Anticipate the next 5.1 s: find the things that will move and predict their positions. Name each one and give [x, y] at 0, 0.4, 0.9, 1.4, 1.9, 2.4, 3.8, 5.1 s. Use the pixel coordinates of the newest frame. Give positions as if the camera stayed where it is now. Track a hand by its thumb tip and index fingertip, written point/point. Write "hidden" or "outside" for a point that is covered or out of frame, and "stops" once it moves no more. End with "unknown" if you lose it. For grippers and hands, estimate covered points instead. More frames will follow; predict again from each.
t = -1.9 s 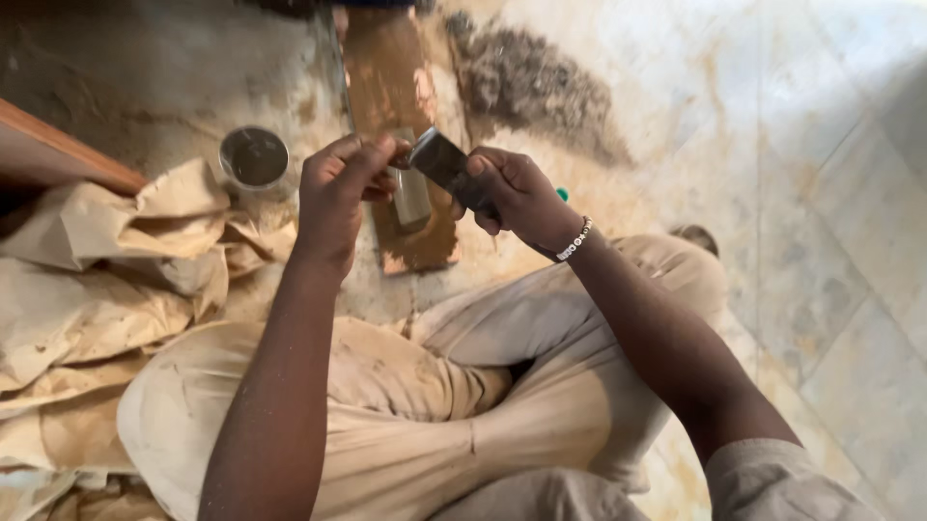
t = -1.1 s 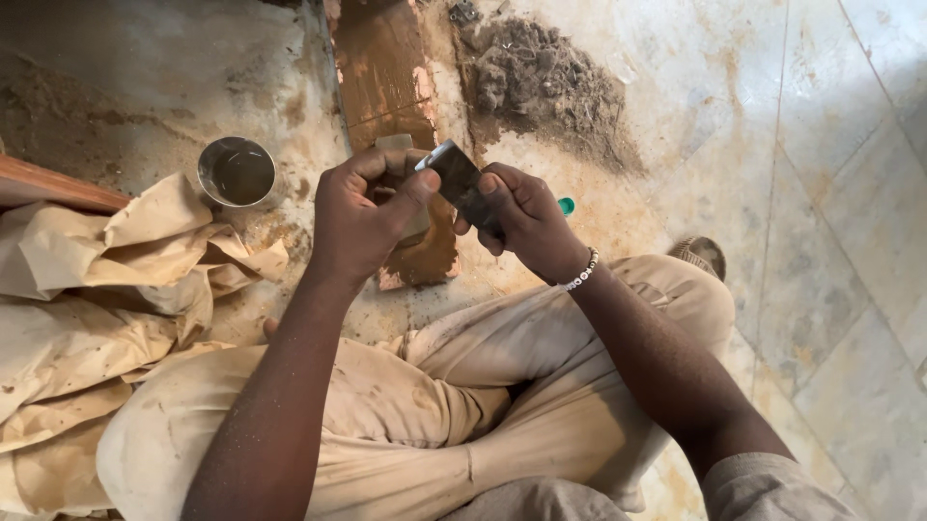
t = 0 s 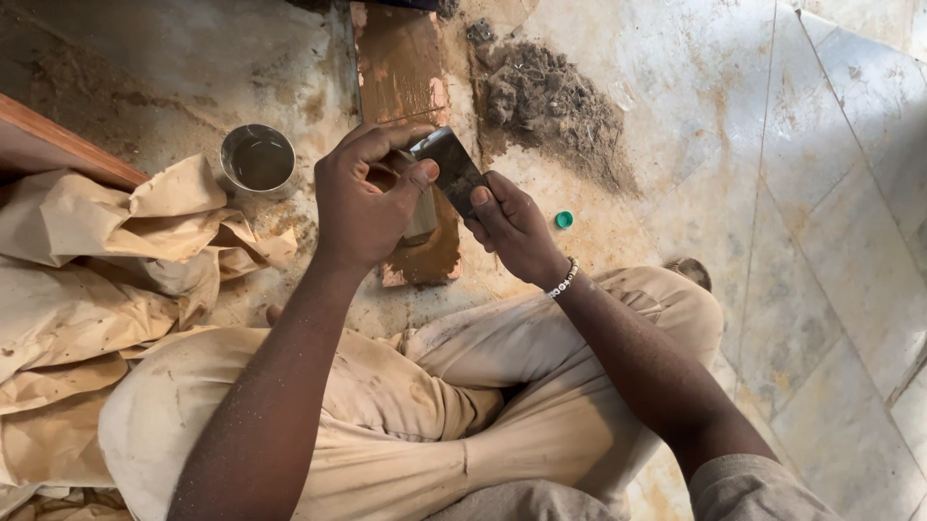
wide steel chisel with dark wooden handle: [475, 200] [474, 203] [427, 160] [311, 90] [375, 95] [506, 189] [533, 201] [523, 165]
left hand: [432, 167]/[427, 129] [432, 169]/[430, 139] [340, 121]/[331, 104] [181, 43]/[187, 70] [213, 62]/[224, 123] [360, 165]/[360, 135] [466, 299]/[447, 217] [466, 248]/[423, 177]
right hand: [476, 188]/[475, 212] [474, 190]/[476, 215] [434, 161]/[441, 159] [283, 140]/[301, 135] [317, 143]/[334, 128] [472, 183]/[461, 180] [462, 225]/[451, 215] [446, 171]/[440, 170]

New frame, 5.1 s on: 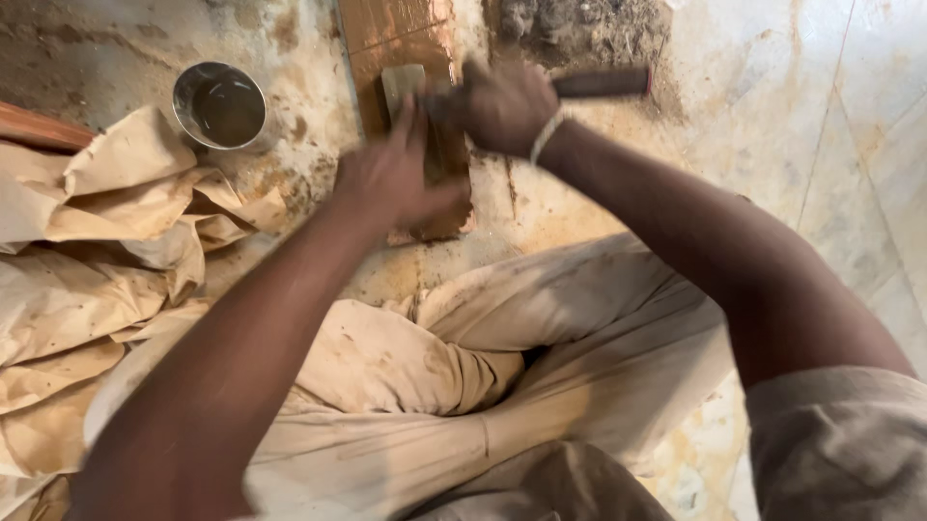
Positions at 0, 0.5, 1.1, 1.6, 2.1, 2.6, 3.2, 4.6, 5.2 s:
wide steel chisel with dark wooden handle: [533, 91] [532, 68] [528, 78] [536, 82] [535, 105] [519, 129] [538, 124] [510, 55] [491, 58]
left hand: [464, 199]/[411, 109] [466, 173]/[421, 72] [433, 200]/[403, 83] [448, 193]/[411, 92] [456, 218]/[411, 104] [438, 248]/[398, 136] [448, 255]/[419, 154] [441, 178]/[412, 62] [429, 174]/[392, 63]
right hand: [438, 101]/[431, 99] [443, 83]/[428, 71] [450, 91]/[426, 72] [452, 98]/[426, 78] [451, 107]/[450, 103] [431, 140]/[423, 130] [453, 145]/[430, 139] [456, 79]/[437, 58] [452, 75]/[402, 53]

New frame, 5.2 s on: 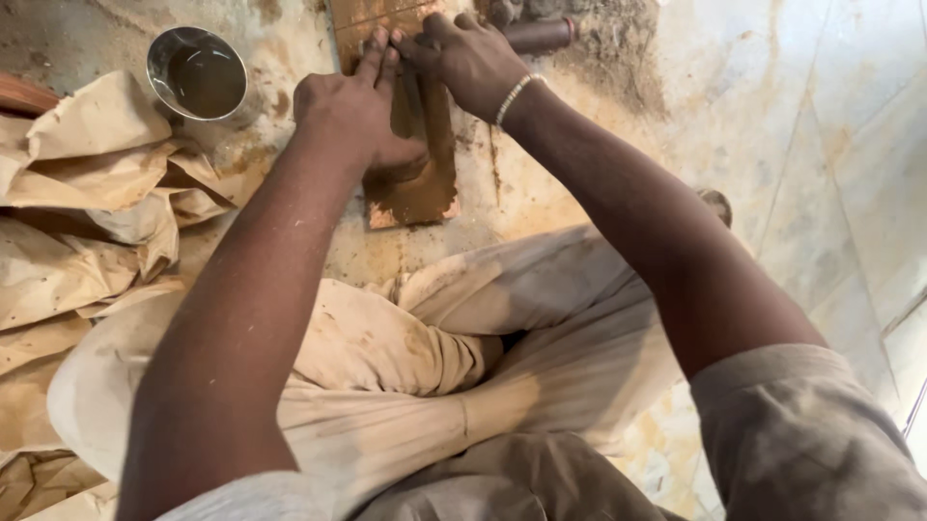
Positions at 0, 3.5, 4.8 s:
wide steel chisel with dark wooden handle: [485, 43] [496, 66] [472, 151]
left hand: [420, 157]/[387, 44] [428, 172]/[370, 87] [417, 55]/[403, 27]
right hand: [447, 60]/[398, 35] [451, 76]/[439, 68] [460, 129]/[446, 111]

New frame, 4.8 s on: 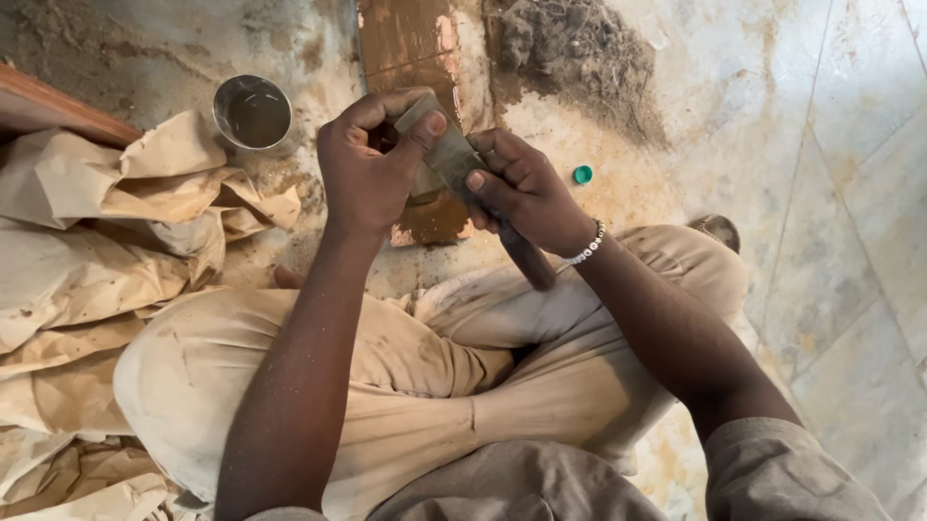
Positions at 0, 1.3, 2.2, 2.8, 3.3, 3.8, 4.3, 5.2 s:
wide steel chisel with dark wooden handle: [482, 192] [472, 188] [463, 177] [425, 240] [462, 219] [475, 240] [454, 209] [469, 196]
left hand: [437, 117]/[426, 95] [453, 128]/[443, 133] [448, 122]/[444, 107] [408, 185]/[401, 160] [453, 159]/[452, 133] [468, 179]/[465, 159] [443, 157]/[439, 138] [449, 144]/[447, 115]
right hand: [472, 175]/[460, 160] [473, 170]/[464, 150] outside/[549, 494] outside/[663, 482] outside outside outside outside/[836, 459]

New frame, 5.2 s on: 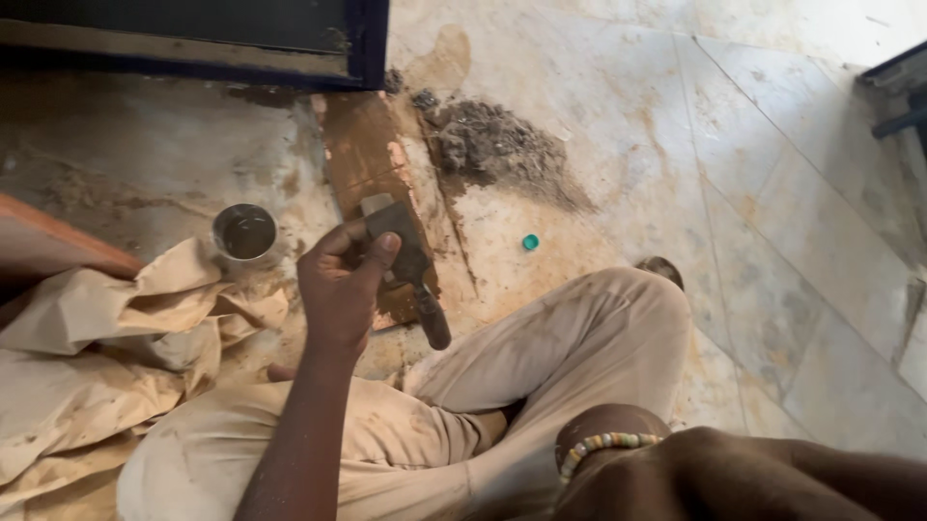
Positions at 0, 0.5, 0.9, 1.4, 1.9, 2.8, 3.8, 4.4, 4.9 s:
wide steel chisel with dark wooden handle: [414, 278] [399, 290] [406, 289] [406, 293] [405, 296] [416, 297] [412, 252] [424, 242] [439, 225]
left hand: [391, 241]/[387, 222] [361, 243]/[357, 225] [371, 232]/[360, 202] [379, 240]/[371, 203] [389, 250]/[377, 203] [410, 257]/[379, 186] [386, 243]/[385, 210] [363, 235]/[375, 217] [358, 254]/[352, 214]
right hand: [620, 463]/[636, 354] [399, 277]/[381, 243] [404, 270]/[401, 284] [404, 277]/[397, 287] [406, 279]/[399, 292] [418, 270]/[404, 277] [412, 279]/[405, 234] [410, 266]/[417, 215] [414, 253]/[390, 224]

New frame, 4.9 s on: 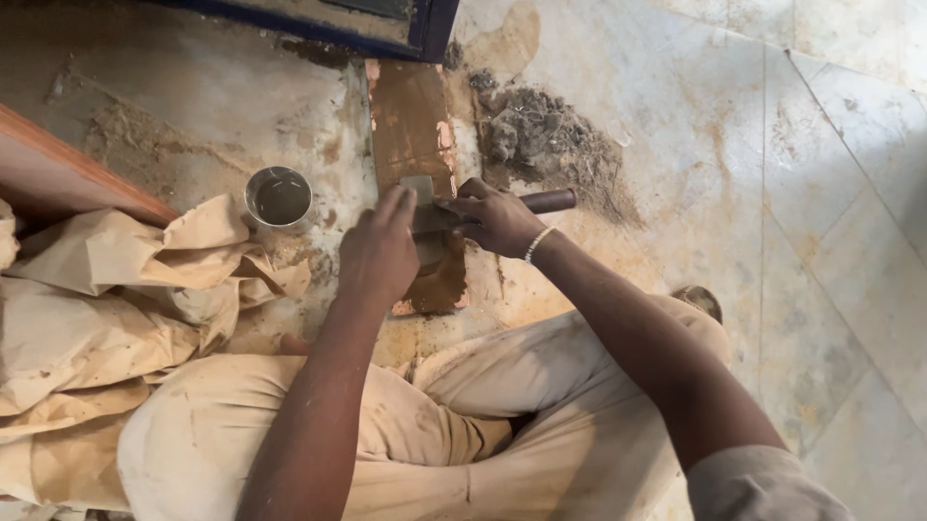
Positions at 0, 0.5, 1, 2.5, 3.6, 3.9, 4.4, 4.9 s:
wide steel chisel with dark wooden handle: [490, 210] [480, 207] [479, 163] [475, 174] [504, 214] [512, 221] [502, 188] [513, 184]
left hand: [404, 230]/[402, 188] [429, 282]/[407, 227] [437, 248]/[402, 178] [434, 266]/[393, 183] [464, 282]/[421, 223] [472, 295]/[424, 224] [453, 268]/[417, 200] [471, 256]/[429, 189]
right hand: [459, 235]/[438, 202] [451, 234]/[422, 218] [447, 186]/[418, 177] [435, 179]/[404, 176] [442, 241]/[422, 219] [446, 242]/[427, 220] [438, 220]/[429, 209] [446, 210]/[432, 188]

